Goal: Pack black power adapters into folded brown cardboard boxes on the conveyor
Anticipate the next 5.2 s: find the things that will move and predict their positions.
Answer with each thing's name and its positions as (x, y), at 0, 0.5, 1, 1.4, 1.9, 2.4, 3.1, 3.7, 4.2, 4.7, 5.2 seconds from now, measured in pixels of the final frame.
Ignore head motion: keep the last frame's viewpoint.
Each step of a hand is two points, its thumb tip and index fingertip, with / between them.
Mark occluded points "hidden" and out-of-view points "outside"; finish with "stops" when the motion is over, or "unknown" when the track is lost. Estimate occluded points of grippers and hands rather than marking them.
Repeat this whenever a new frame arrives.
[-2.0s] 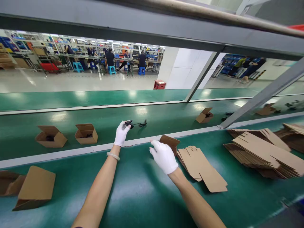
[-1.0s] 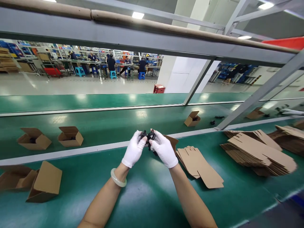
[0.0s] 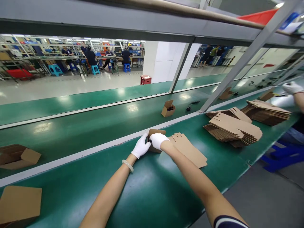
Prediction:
black power adapter with cord: (144, 135) (142, 137) (113, 129) (89, 135) outside stops
brown cardboard box: (155, 141) (142, 137) (113, 127) (102, 129) (2, 159) stops
black power adapter with cord: (189, 108) (189, 108) (189, 108) (189, 108) (189, 108) (189, 108) (189, 108) (189, 108) (189, 108) (189, 108) (133, 126)
brown cardboard box: (189, 149) (189, 149) (183, 147) (181, 148) (178, 154) (149, 164) (129, 168) (136, 163) (137, 169) (135, 144) (154, 139)
left hand: (148, 142)/(150, 133) (134, 132)/(135, 129) (109, 126)/(107, 123) (106, 127)/(99, 123) (164, 149)/(161, 146) (140, 136)/(142, 140) (141, 156)/(137, 134) (141, 159)/(137, 149) (143, 164)/(142, 148) (124, 133)/(127, 135) (138, 129)/(132, 125)
right hand: (152, 142)/(151, 142) (165, 134)/(162, 134) (183, 136)/(183, 136) (179, 135)/(180, 136) (173, 133)/(175, 135) (155, 139)/(155, 135) (135, 147)/(140, 152) (144, 142)/(137, 136) (139, 155)/(132, 150) (137, 157)/(132, 155) (150, 146)/(148, 140)

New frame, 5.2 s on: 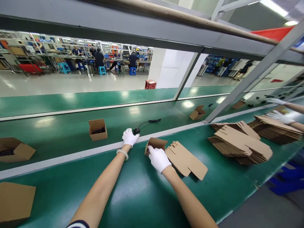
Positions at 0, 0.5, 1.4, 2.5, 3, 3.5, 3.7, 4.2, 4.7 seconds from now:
black power adapter with cord: (136, 131) (122, 125) hidden hidden hidden (142, 153) (115, 136) (74, 147) outside
brown cardboard box: (156, 146) (158, 144) (158, 153) (162, 149) (160, 151) (140, 146) (116, 133) (100, 134) outside
brown cardboard box: (187, 160) (187, 160) (187, 160) (187, 160) (187, 160) (187, 160) (184, 162) (183, 161) (164, 159)
left hand: (139, 134)/(134, 129) (125, 118)/(124, 119) (109, 134)/(114, 132) (152, 149)/(156, 142) (152, 147)/(155, 141) (133, 139)/(135, 135) (112, 130)/(112, 128) (101, 131)/(101, 130) (109, 136)/(103, 133)
right hand: (151, 153)/(149, 147) (150, 147)/(151, 145) (128, 161)/(130, 147) (156, 149)/(154, 147) (157, 149)/(155, 147) (164, 139)/(162, 140) (176, 143)/(180, 146) (180, 146)/(181, 149) (169, 139)/(172, 142)

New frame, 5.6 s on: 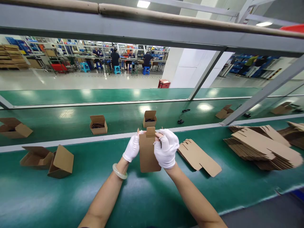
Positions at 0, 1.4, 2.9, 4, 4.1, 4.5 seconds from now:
black power adapter with cord: (181, 121) (181, 121) (147, 122) (147, 134) (150, 138) (176, 128)
brown cardboard box: (149, 151) (158, 159) (173, 132) (181, 141) stops
left hand: (139, 131)/(147, 133) (156, 156)/(153, 145) (148, 125)/(146, 123) (142, 128)/(143, 127) (147, 133)/(148, 131) (161, 135)/(159, 128)
right hand: (158, 138)/(155, 135) (159, 143)/(151, 136) (164, 142)/(162, 140) (151, 130)/(148, 125) (152, 131)/(148, 128) (174, 126)/(173, 124)

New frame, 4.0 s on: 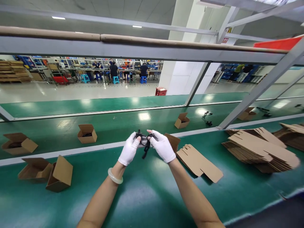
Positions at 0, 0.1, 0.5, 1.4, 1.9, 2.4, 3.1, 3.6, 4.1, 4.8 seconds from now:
black power adapter with cord: (144, 139) (147, 143) (171, 134) hidden hidden hidden (116, 131) (71, 133) stops
brown cardboard box: (172, 142) (172, 142) (172, 142) (177, 147) (175, 150) (172, 152) (115, 130) (74, 132) stops
brown cardboard box: (200, 162) (200, 162) (200, 162) (200, 162) (200, 162) (200, 162) (196, 163) (180, 158) (160, 151) (144, 157)
left hand: (140, 135)/(142, 133) (145, 139)/(147, 137) (159, 141)/(157, 135) (162, 147)/(166, 142) (160, 150)/(163, 145) (159, 153)/(162, 148) (110, 128)/(110, 126) (128, 131)/(127, 126) (151, 137)/(151, 138) (138, 135)/(140, 141)
right hand: (149, 137)/(146, 132) (150, 138)/(147, 134) (171, 132)/(170, 130) (168, 152)/(163, 148) (163, 151)/(161, 150) (165, 156)/(165, 158) (188, 148)/(191, 152) unknown

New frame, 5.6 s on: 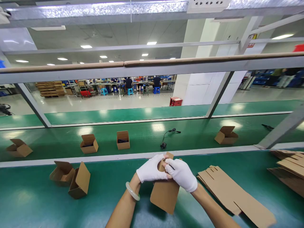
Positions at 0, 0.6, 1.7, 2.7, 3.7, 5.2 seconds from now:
black power adapter with cord: (163, 145) (163, 145) (163, 145) (134, 139) (184, 150) hidden
brown cardboard box: (166, 186) (168, 178) (169, 157) (182, 164) (182, 164) (190, 165)
left hand: (172, 178)/(169, 157) (171, 177)/(167, 165) (153, 146)/(153, 146) (128, 136)/(131, 135) (174, 162)/(167, 150) (177, 166)/(180, 158)
right hand: (165, 162)/(166, 168) (171, 166)/(163, 157) (165, 167)/(159, 164) (131, 180)/(131, 165) (187, 149)/(187, 149) (184, 169)/(183, 172)

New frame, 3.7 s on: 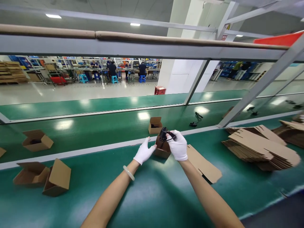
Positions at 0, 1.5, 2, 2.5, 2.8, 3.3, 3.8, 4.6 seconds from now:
black power adapter with cord: (164, 134) hidden (153, 135) (143, 127) (136, 128) stops
brown cardboard box: (162, 148) (169, 146) (152, 134) (143, 125) (136, 127) stops
brown cardboard box: (203, 164) (203, 164) (203, 164) (199, 159) (174, 146) (155, 155) (145, 162) (145, 162)
left hand: (156, 145)/(150, 136) (159, 148)/(162, 141) (142, 131)/(142, 127) (136, 126)/(133, 123) (152, 132)/(149, 130) (144, 135)/(149, 139) (149, 145)/(147, 134) (153, 158)/(150, 149)
right hand: (167, 132)/(167, 132) (165, 150)/(163, 152) (180, 140)/(180, 143) (193, 143)/(193, 144) (181, 134)/(181, 137) (160, 137)/(157, 133) (148, 145)/(150, 152) (155, 150)/(146, 141)

